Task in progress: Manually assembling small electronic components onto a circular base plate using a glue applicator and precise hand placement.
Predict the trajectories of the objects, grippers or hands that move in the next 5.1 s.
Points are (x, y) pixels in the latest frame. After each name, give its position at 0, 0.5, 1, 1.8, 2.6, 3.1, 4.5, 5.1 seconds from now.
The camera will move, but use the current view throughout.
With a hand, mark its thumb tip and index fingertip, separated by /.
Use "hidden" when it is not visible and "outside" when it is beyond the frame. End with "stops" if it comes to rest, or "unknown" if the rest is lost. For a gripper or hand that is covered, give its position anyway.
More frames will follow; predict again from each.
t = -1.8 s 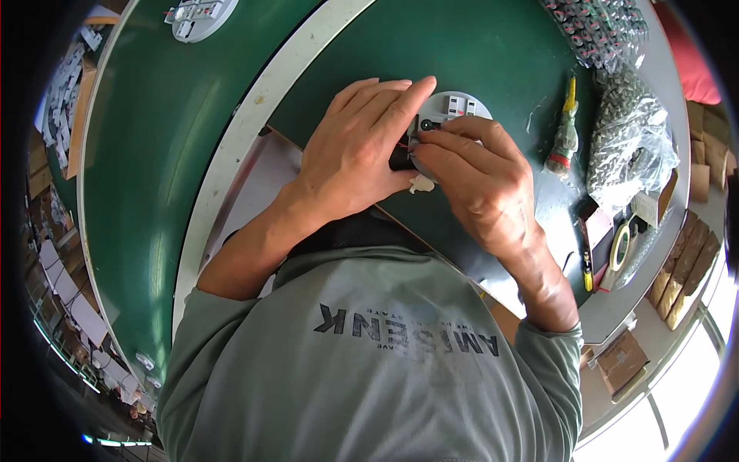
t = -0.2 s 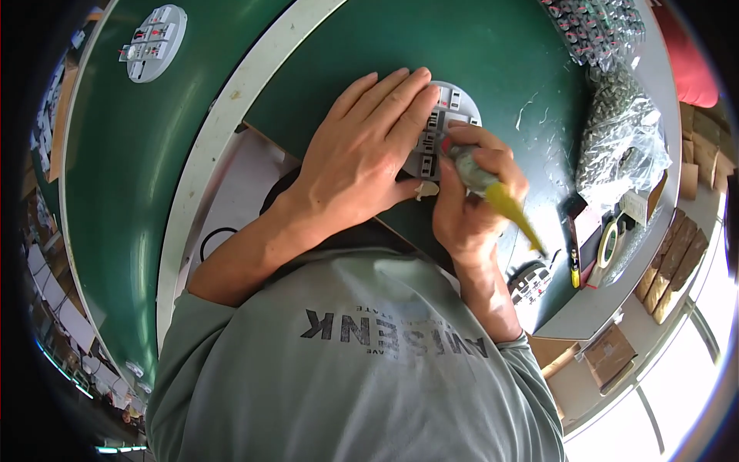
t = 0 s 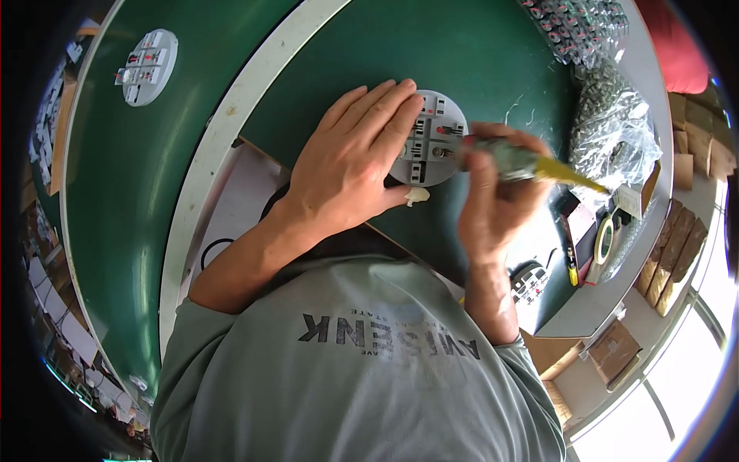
round grey base plate: (423, 137) (429, 133) (432, 131) (429, 133) (445, 116) (442, 138) (462, 119) (472, 91)
taped tool with yellow tip and red band: (525, 164) (512, 93) stops
left hand: (406, 187)/(417, 100) (403, 187)/(418, 85) (402, 183)/(418, 80) (399, 181)/(417, 85) (382, 56)/(422, 103) (406, 74)/(414, 139) (412, 75)/(414, 136) (454, 101)/(453, 103)
right hand: (471, 153)/(514, 129) (439, 164)/(445, 149) (519, 155)/(538, 136) (499, 151)/(509, 142) (611, 129)/(615, 128) (621, 133)/(625, 131) (618, 139)/(615, 136) (614, 142)/(618, 143)

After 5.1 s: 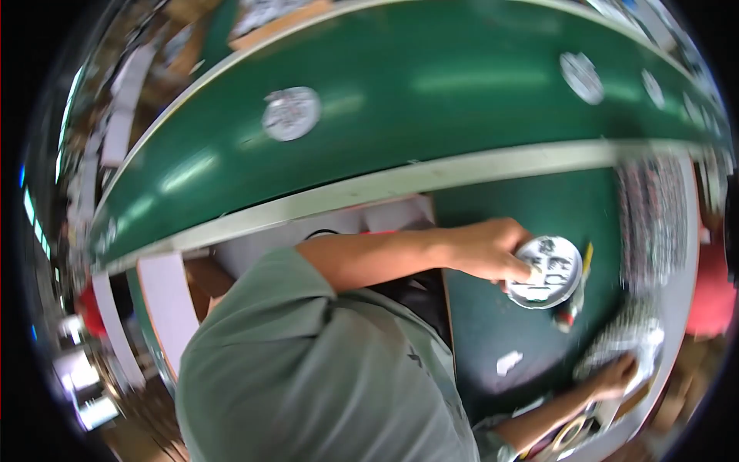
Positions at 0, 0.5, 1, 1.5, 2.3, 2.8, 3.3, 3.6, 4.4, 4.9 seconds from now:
round grey base plate: (544, 271) (469, 77) stops
round grey base plate: (581, 77) (581, 77) (581, 77) (565, 74) (526, 254) (524, 254) (523, 258) (523, 256) (531, 256) (531, 258)
small green component with red wire: hidden hidden hidden hidden hidden hidden hidden (675, 239) (529, 320) (512, 267)
left hand: (529, 268)/(528, 268) (506, 140)/(508, 104) (556, 131)/(563, 117) (553, 51)/(554, 53) (499, 265)/(527, 223) (486, 276)/(527, 228) (487, 277)/(523, 230) (489, 279)/(519, 227) (489, 276)/(538, 221) (488, 269)/(540, 217)
right hand: (632, 352)/(634, 354) (636, 337)/(638, 337) (627, 343)/(627, 343) (621, 341)/(618, 344) (522, 282)/(533, 278) (510, 275)/(522, 270) (669, 262)/(677, 249) (671, 239)/(679, 225) (528, 330)/(539, 318) (517, 283)/(531, 276)

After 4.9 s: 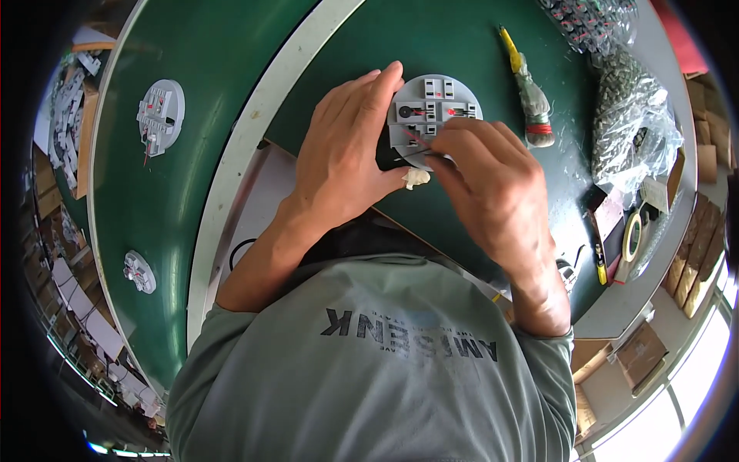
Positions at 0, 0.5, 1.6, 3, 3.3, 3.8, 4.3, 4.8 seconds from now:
round grey base plate: (434, 121) (436, 115) (431, 102) (432, 96) (433, 96) (438, 92) (450, 84) (467, 86)
taped tool with yellow tip and red band: (528, 91) (528, 91) (457, 139) (541, 94) stops
small green component with red wire: (428, 146) (408, 139) hidden (415, 116) (415, 116) (415, 116) hidden hidden
left hand: (408, 167)/(402, 66) (411, 158)/(409, 63) (413, 152)/(409, 62) (412, 149)/(409, 72) (409, 148)/(409, 71) (412, 150)/(413, 65) (443, 137)/(458, 61) (443, 38)/(435, 103)
right hand: (445, 161)/(452, 143) (430, 157)/(422, 144) (412, 146)/(424, 104) (501, 121)/(518, 93) (451, 125)/(451, 108) (530, 121)/(537, 106) (625, 130)/(628, 128) (635, 120)/(638, 120)

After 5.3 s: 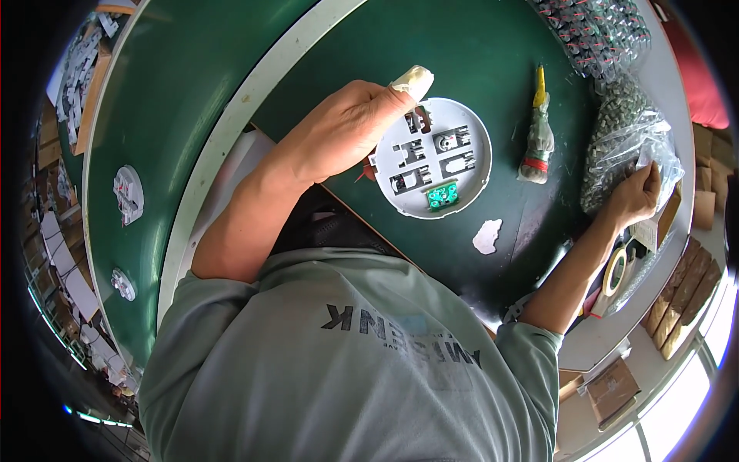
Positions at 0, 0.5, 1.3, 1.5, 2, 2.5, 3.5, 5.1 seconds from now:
round grey base plate: (433, 158) (430, 153) (432, 156) (432, 155) (432, 157) (430, 157) (441, 149) outside
left hand: (419, 79)/(405, 142) (419, 78)/(407, 139) (416, 86)/(411, 141) (414, 87)/(413, 141) (409, 87)/(405, 139) (410, 92)/(404, 139) (432, 86)/(408, 136) outside
right hand: (647, 162)/(652, 159) (648, 163)/(652, 159) (654, 168)/(651, 167) (653, 169)/(654, 167) (651, 169)/(651, 165) (650, 166)/(650, 163) (644, 166)/(644, 165) (624, 167)/(624, 166)

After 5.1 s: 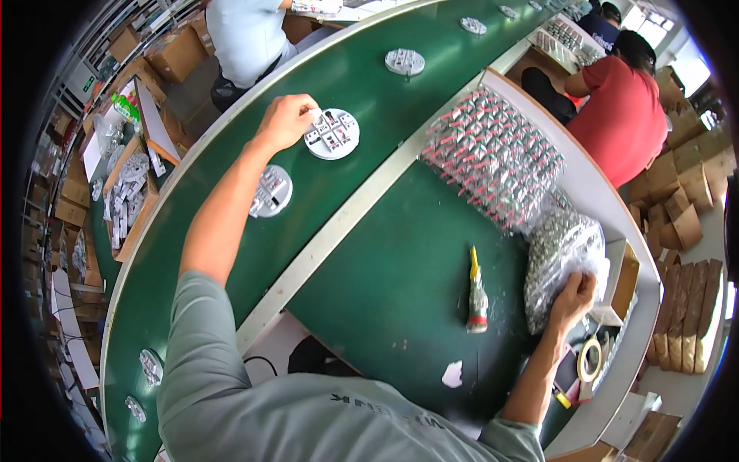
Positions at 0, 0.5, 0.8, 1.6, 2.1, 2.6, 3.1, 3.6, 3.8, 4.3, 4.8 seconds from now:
round grey base plate: (331, 134) (402, 304) (403, 308) (411, 309) (409, 310) (422, 310) (423, 309) (419, 306) stops
small green component with red wire: hidden hidden hidden hidden (530, 169) (397, 324) (404, 322) (398, 318) (396, 319) (399, 316) (408, 313)
left hand: (313, 115)/(314, 112) (377, 302)/(371, 288) (392, 332)/(380, 289) (397, 342)/(395, 286) (397, 345)/(391, 285) (394, 334)/(398, 276) (406, 336)/(407, 278) (405, 335)/(406, 277) (403, 333)/(403, 274) (400, 329)/(401, 275) (400, 331)/(397, 273)
right hand: (579, 273)/(580, 271) (587, 277)/(590, 272) (435, 327)/(437, 320) (535, 160)/(532, 144) (524, 186)/(526, 162) (415, 334)/(403, 317) (414, 332)/(409, 320) (408, 328)/(404, 323) (409, 328)/(404, 319) (411, 329)/(404, 318) (464, 299)/(469, 279)

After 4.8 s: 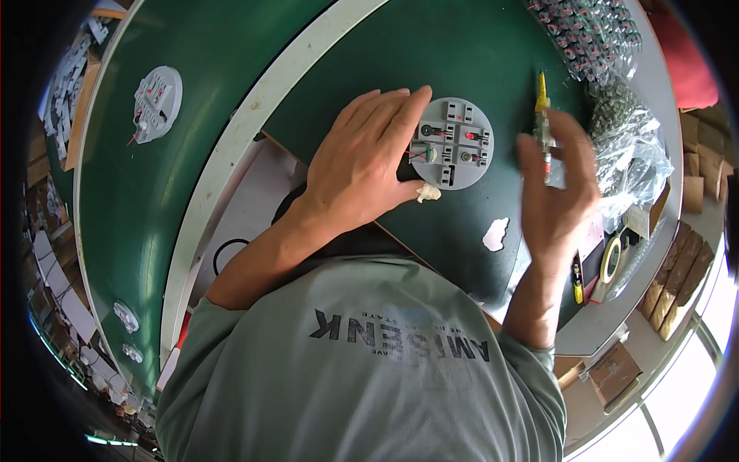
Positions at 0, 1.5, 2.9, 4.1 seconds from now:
round grey base plate: (450, 143) (472, 141) stops
taped tool with yellow tip and red band: (543, 127) (520, 187) (589, 141) (589, 141)
left hand: (420, 181)/(428, 89) (434, 183)/(454, 105) (429, 176)/(457, 95) (458, 85)/(453, 130)
right hand: (520, 145)/(531, 117) (475, 163)/(501, 146) (519, 171)/(529, 160) (655, 171)/(653, 167)

